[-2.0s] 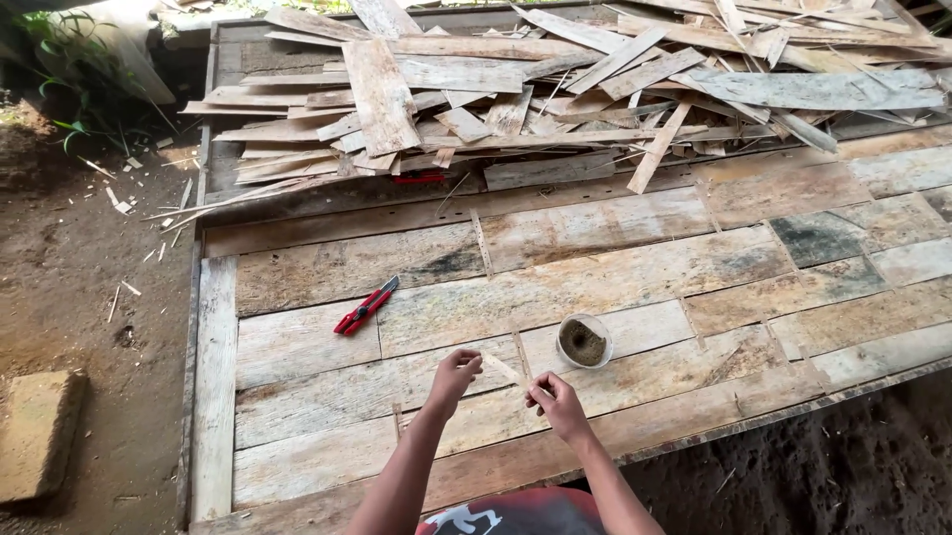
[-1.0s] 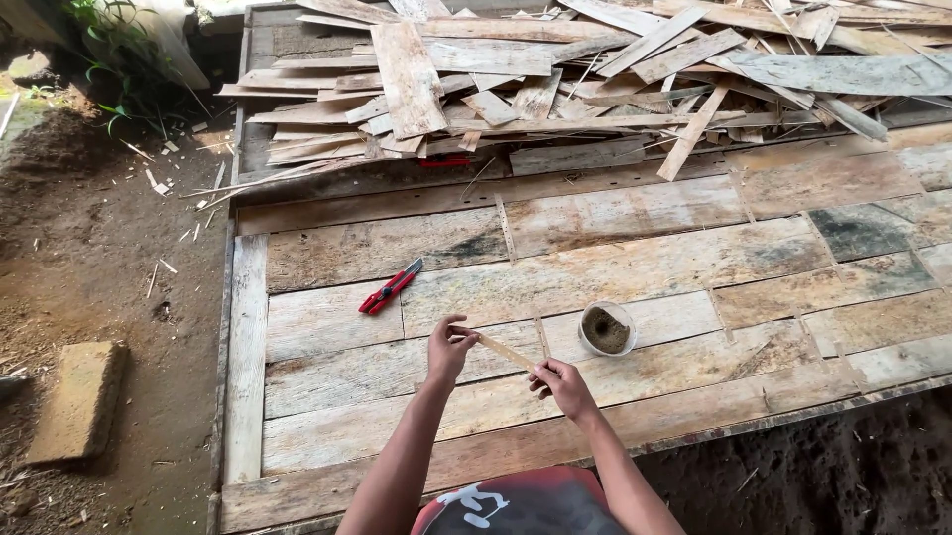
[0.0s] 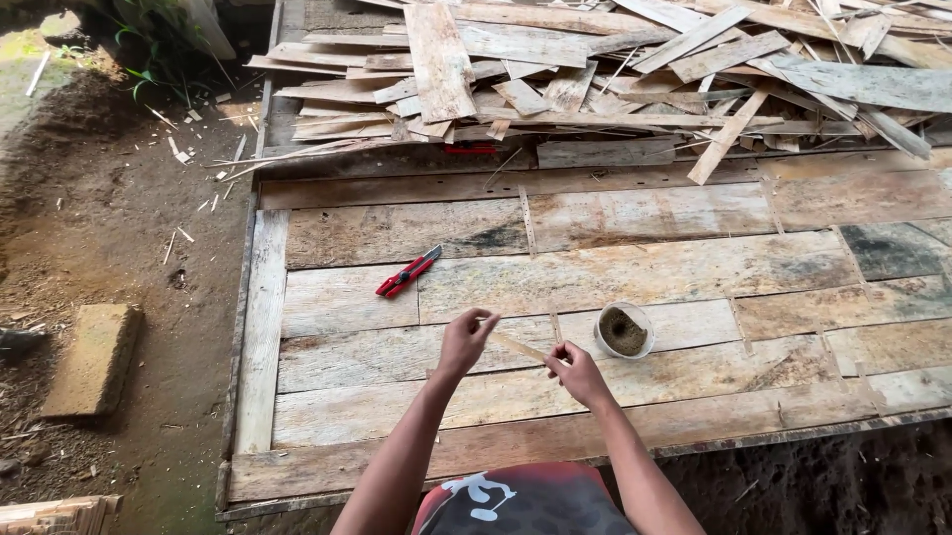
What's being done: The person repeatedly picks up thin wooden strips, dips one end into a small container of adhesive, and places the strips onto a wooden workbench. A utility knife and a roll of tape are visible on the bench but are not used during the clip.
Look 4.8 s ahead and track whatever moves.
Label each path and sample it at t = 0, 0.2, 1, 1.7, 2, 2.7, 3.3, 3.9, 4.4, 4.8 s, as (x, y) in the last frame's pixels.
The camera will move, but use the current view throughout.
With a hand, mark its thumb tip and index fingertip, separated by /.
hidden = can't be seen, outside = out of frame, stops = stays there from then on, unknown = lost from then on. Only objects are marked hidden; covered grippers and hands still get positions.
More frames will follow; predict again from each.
left hand: (502, 319)/(497, 318) (532, 351)/(535, 332) (519, 357)/(532, 326) (506, 350)/(511, 317) (503, 324)/(508, 302) (534, 354)/(546, 328) (533, 358)/(545, 329) (536, 356)/(545, 329) (533, 350)/(543, 317) (532, 349)/(544, 316)
right hand: (546, 361)/(551, 363) (542, 357)/(543, 359) (538, 362)/(539, 364) (549, 358)/(548, 362) (547, 356)/(546, 360) (537, 349)/(538, 344) (530, 355)/(534, 351) (533, 355)/(534, 349) stops

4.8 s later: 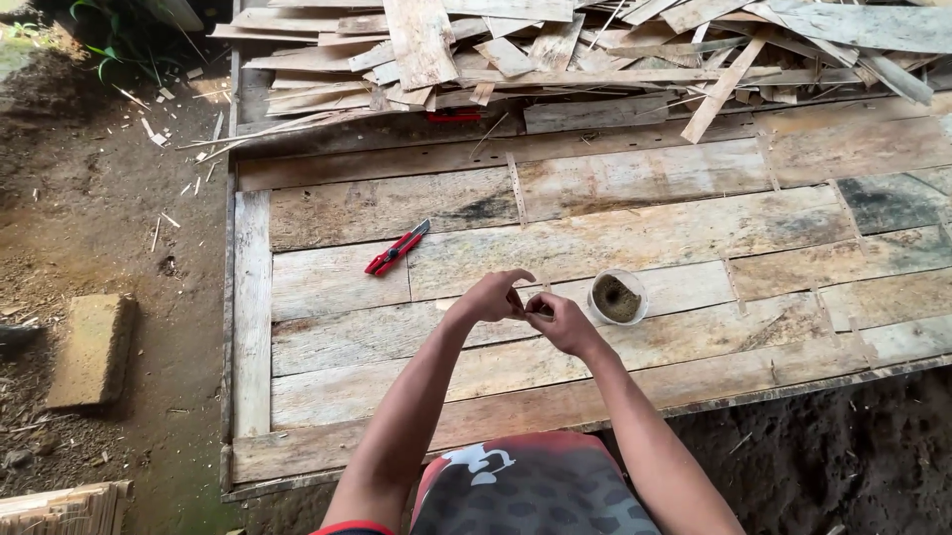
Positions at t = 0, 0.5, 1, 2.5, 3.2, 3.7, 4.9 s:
red utility knife: (399, 248) (399, 248) (399, 248) (399, 248) (443, 249) (582, 269) (582, 269)
strip of brown paper tape: (516, 306) (516, 311) (489, 332) (544, 285) (656, 273) (676, 269) (583, 232)
small roll of brown tape: (541, 311) (534, 321) (528, 337) (527, 353) stops
left hand: (523, 318)/(534, 284) (516, 320)/(529, 288) (494, 294)/(486, 255) (427, 269)/(413, 253) (441, 266)/(441, 259) (525, 242)/(533, 208) (567, 214)/(563, 210)
right hand: (523, 317)/(526, 312) (519, 322)/(519, 318) (520, 352)/(522, 333) (555, 310)/(553, 306) (638, 299)/(651, 301) (663, 295)/(671, 296) (598, 259)/(594, 259)

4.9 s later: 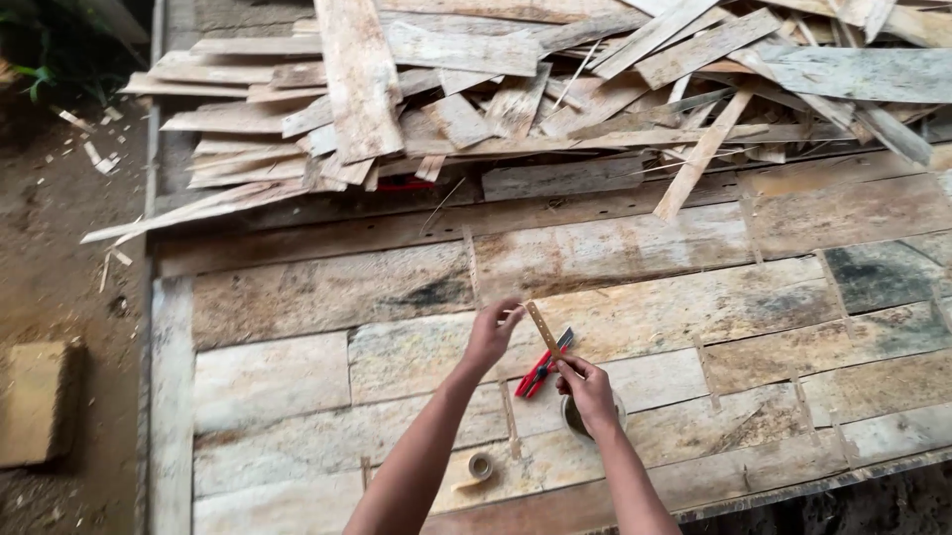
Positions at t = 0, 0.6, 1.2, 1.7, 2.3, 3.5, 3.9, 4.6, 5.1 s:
strip of brown paper tape: (543, 330) (553, 390) (562, 392) (574, 394) (607, 436) (416, 411) (351, 385) (350, 362) (347, 361)
left hand: (525, 312)/(522, 301) (521, 365)/(520, 357) (588, 473)/(605, 419) (575, 463)/(595, 412) (585, 453)/(590, 403) (380, 377)/(365, 354) (338, 342)/(326, 321) (354, 318)/(347, 294) (352, 314)/(346, 295)
right hand: (558, 364)/(554, 361) (590, 431)/(591, 425) (600, 423)/(605, 423) (598, 425)/(607, 422) (619, 443)/(639, 442) (454, 447)/(463, 435) (364, 437)/(372, 432) (344, 409)/(347, 408) (339, 406)/(343, 404)

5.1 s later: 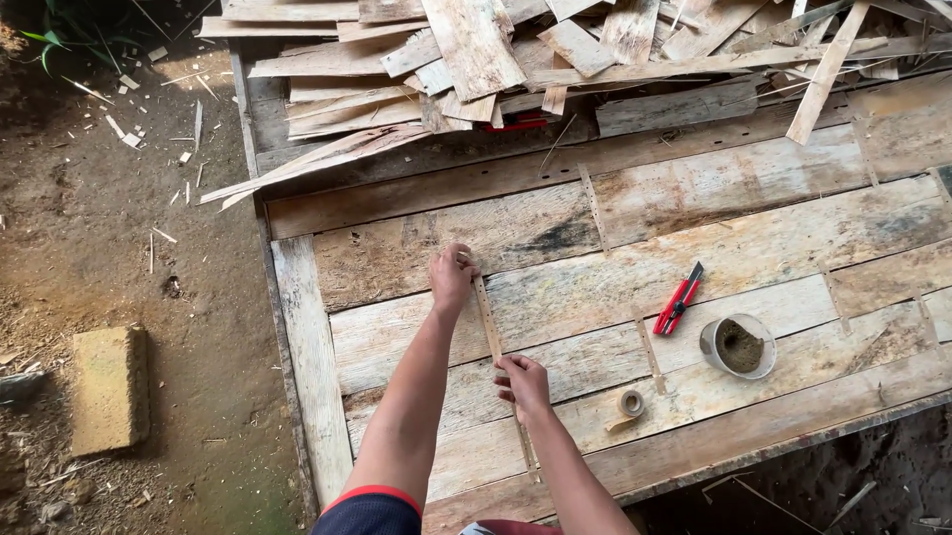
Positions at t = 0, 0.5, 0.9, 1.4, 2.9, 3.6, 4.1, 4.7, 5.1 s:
left hand: (477, 273)/(470, 254) (477, 278)/(477, 277) (471, 311)/(481, 286) (466, 328)/(485, 298) (473, 282)/(476, 273) (480, 283)/(478, 282) (482, 280)/(477, 278) (465, 306)/(484, 283) (466, 310)/(485, 283)
right hand: (497, 363)/(497, 362) (496, 364)/(497, 363) (496, 364)/(497, 363) (499, 363)/(499, 362) (502, 373)/(505, 358) (501, 365)/(506, 352) (497, 344)/(495, 327) (497, 327)/(479, 296) (506, 349)/(485, 320)

